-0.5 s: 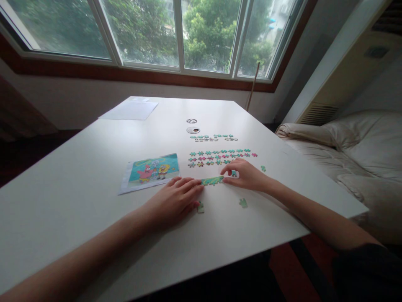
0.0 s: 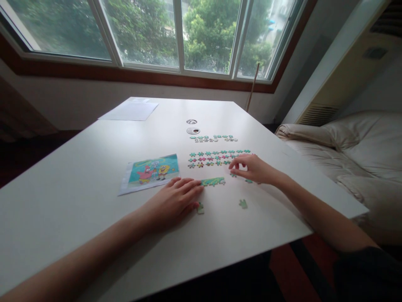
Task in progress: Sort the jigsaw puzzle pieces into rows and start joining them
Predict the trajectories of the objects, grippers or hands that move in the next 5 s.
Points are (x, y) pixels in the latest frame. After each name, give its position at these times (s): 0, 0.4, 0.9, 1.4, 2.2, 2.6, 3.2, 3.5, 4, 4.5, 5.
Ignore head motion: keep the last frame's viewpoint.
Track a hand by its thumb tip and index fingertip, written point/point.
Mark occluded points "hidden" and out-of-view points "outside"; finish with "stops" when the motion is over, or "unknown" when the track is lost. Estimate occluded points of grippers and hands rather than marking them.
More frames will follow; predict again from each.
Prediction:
green puzzle piece: hidden (258, 180) (257, 179) (231, 171) (222, 175) stops
left hand: (198, 203)/(205, 190) (195, 200)/(200, 188) stops
right hand: (233, 172)/(231, 171) (262, 183)/(258, 176) (259, 185)/(255, 181) (231, 172)/(230, 171) (222, 175)/(221, 173) (225, 177)/(223, 176) (223, 180)/(222, 178) (234, 173)/(233, 173) (253, 164)/(251, 163) (266, 172)/(263, 168) (264, 173)/(266, 170)

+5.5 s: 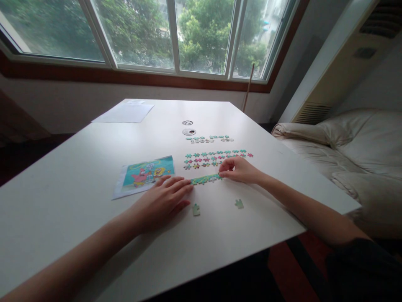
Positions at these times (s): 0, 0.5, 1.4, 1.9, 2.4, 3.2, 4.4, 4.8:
teal puzzle piece: (244, 179) (244, 179) (244, 179) (240, 182) (238, 184) (226, 173) stops
right hand: (220, 176)/(221, 174) (221, 173)/(221, 173) (249, 180)/(247, 177) (244, 182)/(238, 182) (243, 185)/(239, 184) (227, 173)/(228, 170) (224, 174)/(223, 173) (240, 176)/(235, 170)

